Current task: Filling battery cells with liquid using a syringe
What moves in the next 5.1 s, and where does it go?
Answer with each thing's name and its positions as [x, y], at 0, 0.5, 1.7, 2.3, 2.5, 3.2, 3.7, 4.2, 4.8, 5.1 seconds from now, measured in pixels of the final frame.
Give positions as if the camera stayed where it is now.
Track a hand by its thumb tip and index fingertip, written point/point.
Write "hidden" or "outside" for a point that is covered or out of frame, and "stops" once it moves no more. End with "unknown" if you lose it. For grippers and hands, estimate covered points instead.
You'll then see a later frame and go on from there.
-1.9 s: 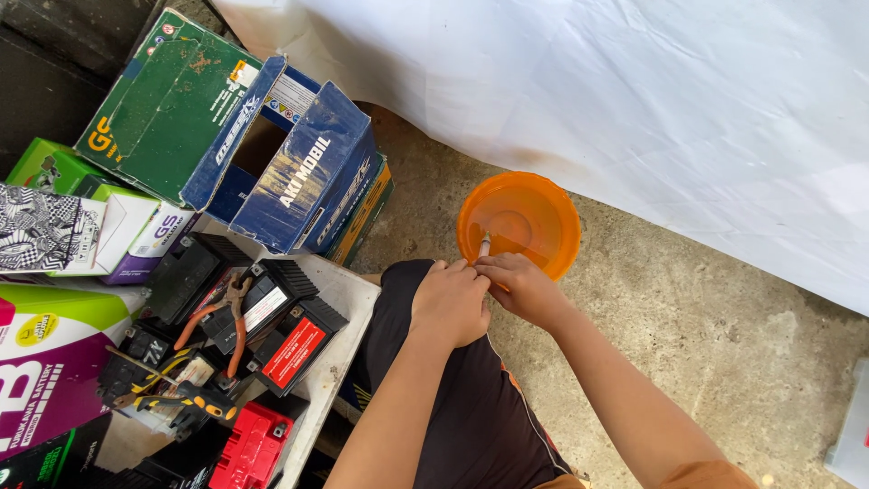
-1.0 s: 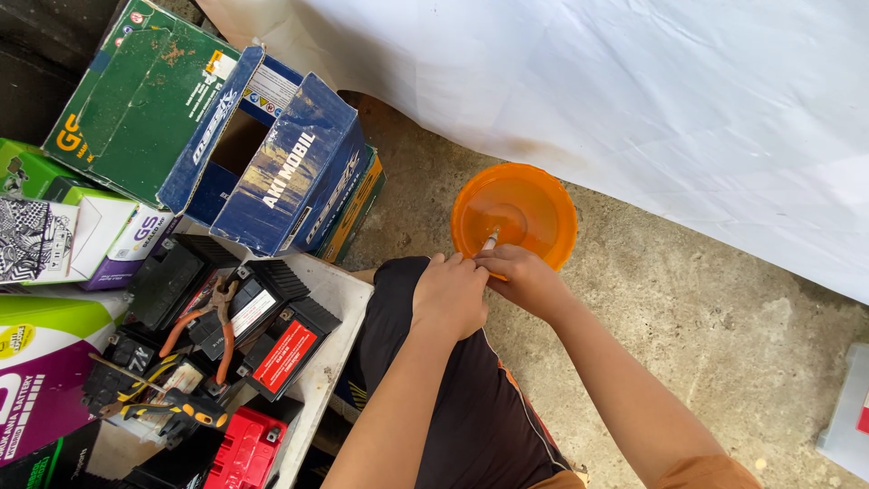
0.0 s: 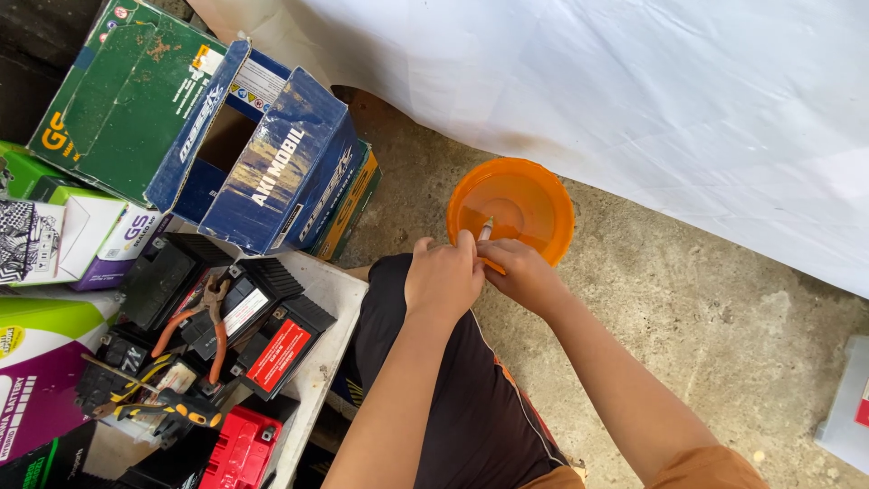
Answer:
left hand: [473, 262]/[462, 257] [471, 260]/[470, 228] [466, 252]/[470, 235] [466, 250]/[469, 240] [466, 250]/[469, 240] [467, 246]/[468, 239] [464, 250]/[465, 244] [461, 255]/[462, 250] stops
right hand: [484, 267]/[474, 254] [484, 261]/[476, 250] [481, 250]/[473, 234] [485, 245]/[475, 227] [485, 243]/[476, 225] stops

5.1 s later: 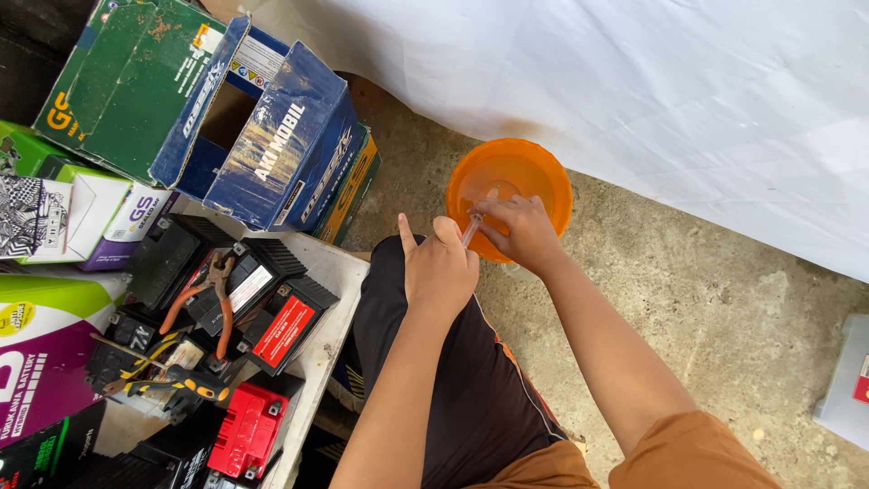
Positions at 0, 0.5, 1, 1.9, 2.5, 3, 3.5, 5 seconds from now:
clear plastic syringe with green needle hub: [478, 217] [480, 220] [481, 222] [486, 252] [408, 382] outside outside outside
left hand: [456, 249]/[456, 242] [457, 251]/[457, 242] [458, 252]/[458, 244] [468, 295]/[450, 264] [391, 412]/[382, 376] outside outside outside
right hand: [480, 227]/[476, 210] [482, 229]/[479, 213] [483, 229]/[478, 214] [493, 259]/[484, 221] [412, 374]/[404, 358] outside [248, 471]/[209, 447] [338, 386]/[305, 387]

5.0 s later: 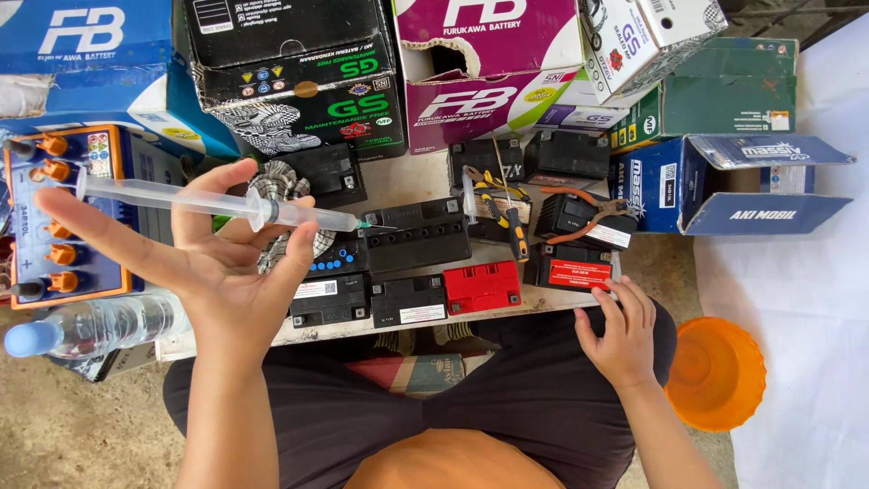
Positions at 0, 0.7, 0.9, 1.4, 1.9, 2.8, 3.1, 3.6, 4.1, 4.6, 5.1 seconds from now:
clear plastic syringe with green needle hub: [238, 206] [248, 208] [254, 201] [265, 202] [263, 205] [296, 208] [296, 207] [301, 213] stops
left hand: [301, 215]/[71, 219] [313, 223]/[77, 211] [324, 231]/[98, 201] [328, 234]/[127, 185] [324, 232]/[107, 188] [335, 236]/[194, 180] [333, 234]/[185, 175] [340, 235]/[204, 183] [344, 233]/[209, 187] [344, 238]/[227, 183] [343, 234]/[223, 187]
right hand: [582, 308]/[597, 288] [521, 287]/[528, 283] [472, 292]/[479, 290] [463, 277]/[470, 279] [467, 275]/[471, 274] [464, 275]/[461, 269] [461, 274]/[456, 264] [465, 273]/[459, 259] stops

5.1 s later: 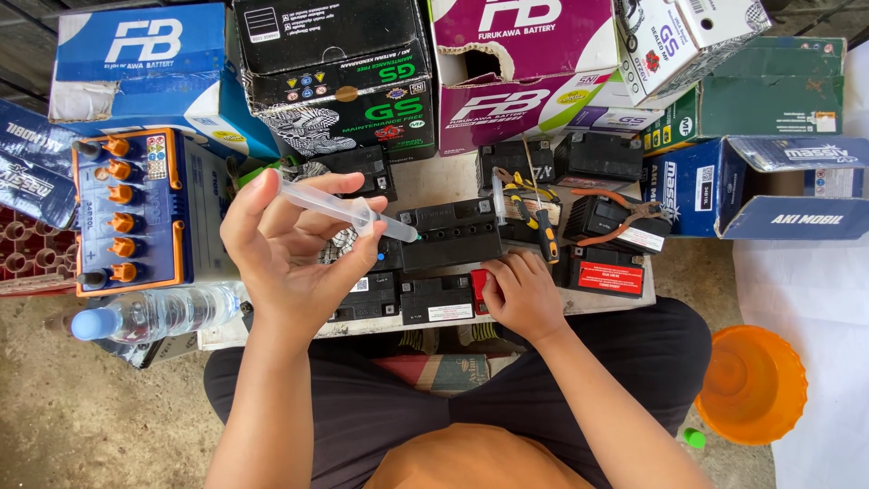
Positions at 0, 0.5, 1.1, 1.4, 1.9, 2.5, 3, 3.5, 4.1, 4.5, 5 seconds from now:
left hand: [378, 233]/[276, 184] [378, 233]/[278, 182] [377, 230]/[280, 181] [377, 229]/[281, 183] [377, 228]/[283, 183] [377, 228]/[287, 182] [378, 226]/[290, 182] stops

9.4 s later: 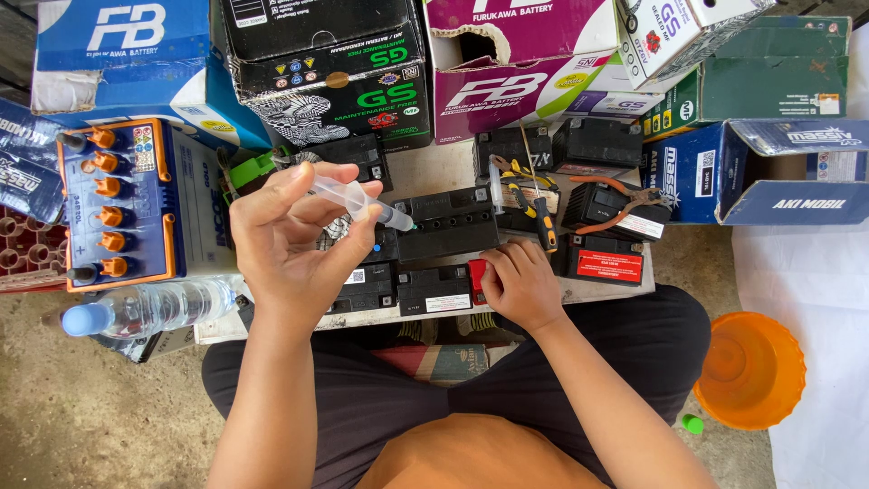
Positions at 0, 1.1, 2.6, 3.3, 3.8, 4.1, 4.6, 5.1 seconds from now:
left hand: [375, 215]/[300, 177] [377, 215]/[305, 181] [378, 219]/[308, 182] [377, 217]/[310, 185] stops

